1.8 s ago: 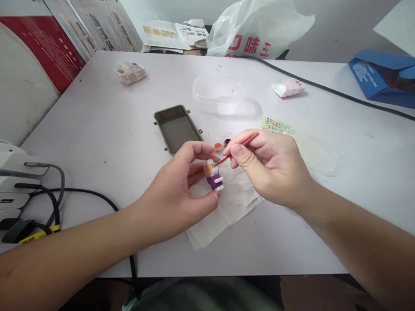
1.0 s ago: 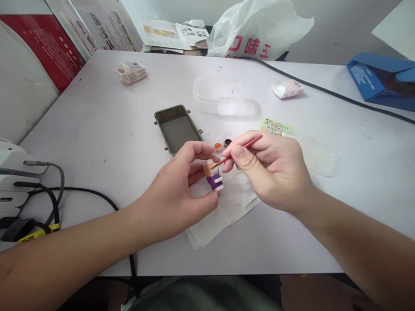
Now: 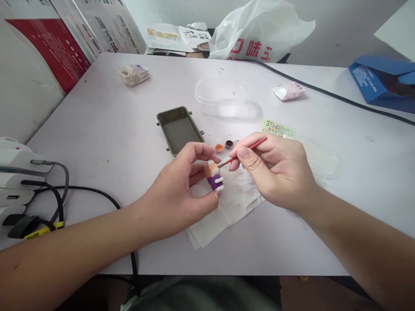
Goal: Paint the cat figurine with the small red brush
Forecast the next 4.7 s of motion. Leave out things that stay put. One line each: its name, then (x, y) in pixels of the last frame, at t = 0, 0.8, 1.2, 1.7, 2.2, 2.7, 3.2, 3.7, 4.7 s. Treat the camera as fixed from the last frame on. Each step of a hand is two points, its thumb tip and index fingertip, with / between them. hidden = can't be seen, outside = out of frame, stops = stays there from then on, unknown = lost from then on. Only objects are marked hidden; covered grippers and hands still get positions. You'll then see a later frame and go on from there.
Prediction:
small red paintbrush: (243, 152) (228, 138) (234, 137) (233, 155) (238, 153) (240, 154) (236, 157) (239, 155) (235, 157)
right hand: (234, 153)/(231, 157) (225, 139)/(223, 148) (228, 137)/(227, 147) (229, 154)/(224, 160) (234, 152)/(226, 159) (237, 150)/(228, 157) (232, 160)/(223, 164) (235, 156)/(227, 160) (230, 158)/(224, 163)

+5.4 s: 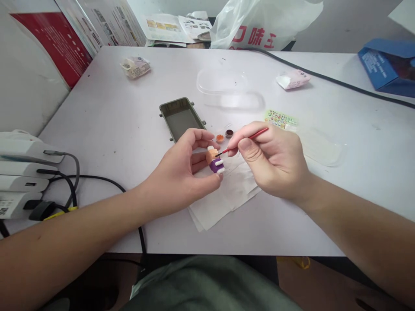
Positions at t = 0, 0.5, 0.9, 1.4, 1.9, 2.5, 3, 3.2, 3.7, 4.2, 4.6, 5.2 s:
small red paintbrush: (242, 142) (237, 146) (244, 143) (240, 143) (237, 143) (241, 140) (245, 136) (242, 140) (244, 137) (238, 149) (239, 149) (235, 148)
right hand: (238, 143)/(228, 150) (234, 149)/(225, 156) (241, 145)/(231, 153) (236, 146)/(228, 151) (233, 145)/(225, 151) (238, 139)/(229, 147) (242, 134)/(234, 145) (239, 138)/(231, 147) (241, 135)/(232, 144) (232, 154)/(226, 161) (233, 154)/(229, 161) (225, 156)/(226, 157)

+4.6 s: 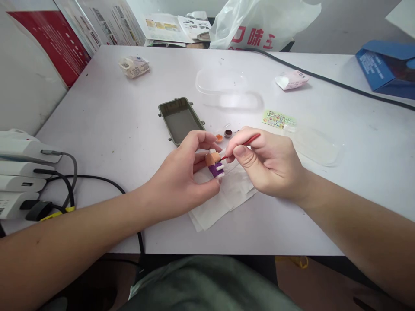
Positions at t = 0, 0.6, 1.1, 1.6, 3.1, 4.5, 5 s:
orange and purple cat figurine: (215, 164) (214, 164) (214, 164) (214, 164) (214, 165) (217, 168) (220, 172)
small red paintbrush: (237, 149) (233, 148) (234, 147) (233, 146) (248, 138) (256, 136) (259, 134)
right hand: (231, 154)/(227, 161) (224, 156)/(224, 157) (220, 158)/(228, 158) (218, 153)/(225, 157) (235, 141)/(239, 150) (248, 129)/(250, 150) (253, 124)/(252, 150)

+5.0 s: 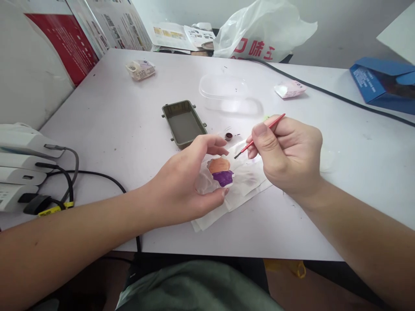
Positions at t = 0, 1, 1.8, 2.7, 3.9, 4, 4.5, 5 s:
small red paintbrush: (259, 136) (246, 149) (242, 149) (240, 157) (243, 155) (250, 144) (245, 149) (246, 148)
left hand: (221, 188)/(227, 148) (219, 192)/(230, 149) (215, 191)/(230, 150) (216, 193)/(232, 152) (217, 195)/(230, 151) (219, 196)/(229, 150) (216, 194)/(228, 158) (220, 195)/(227, 153)
right hand: (254, 127)/(252, 151) (233, 153)/(239, 163) (230, 155)/(236, 162) (232, 160)/(236, 167) (234, 156)/(240, 164) (237, 150)/(242, 160) (234, 150)/(241, 161) (233, 151)/(241, 162)

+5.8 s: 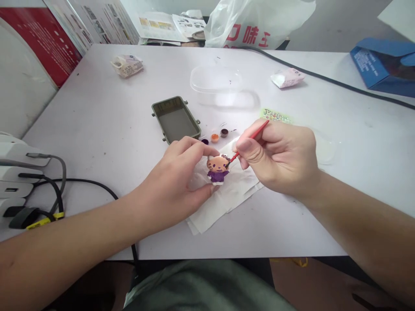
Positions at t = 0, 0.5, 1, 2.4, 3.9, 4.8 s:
orange and purple cat figurine: (218, 168) (215, 159) (216, 161) (216, 161) (207, 160) (205, 162)
small red paintbrush: (248, 143) (251, 138) (247, 141) (251, 129) (253, 131) (253, 131)
left hand: (211, 183)/(218, 159) (217, 176)/(216, 150) (218, 178)/(216, 154) (213, 178)/(216, 154) (211, 176)/(212, 151) (211, 171)/(208, 156)
right hand: (234, 146)/(243, 159) (239, 144)/(240, 151) (234, 148)/(237, 153) (242, 128)/(240, 143) (246, 125)/(246, 148) (245, 125)/(244, 146)

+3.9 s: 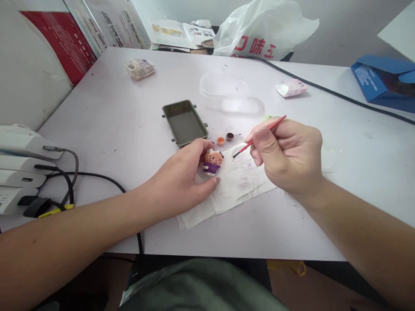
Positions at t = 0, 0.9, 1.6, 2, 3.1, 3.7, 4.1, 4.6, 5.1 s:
orange and purple cat figurine: (213, 162) (212, 164) (211, 171) (210, 173) (212, 168) (215, 172) (211, 165) (212, 160) (214, 168)
left hand: (216, 178)/(218, 154) (217, 172)/(215, 158) (220, 177)/(216, 156) (222, 177)/(217, 159) (220, 174)/(225, 164) (222, 178)/(218, 150) (218, 171)/(215, 150) (219, 174)/(218, 150) (218, 180)/(218, 159)

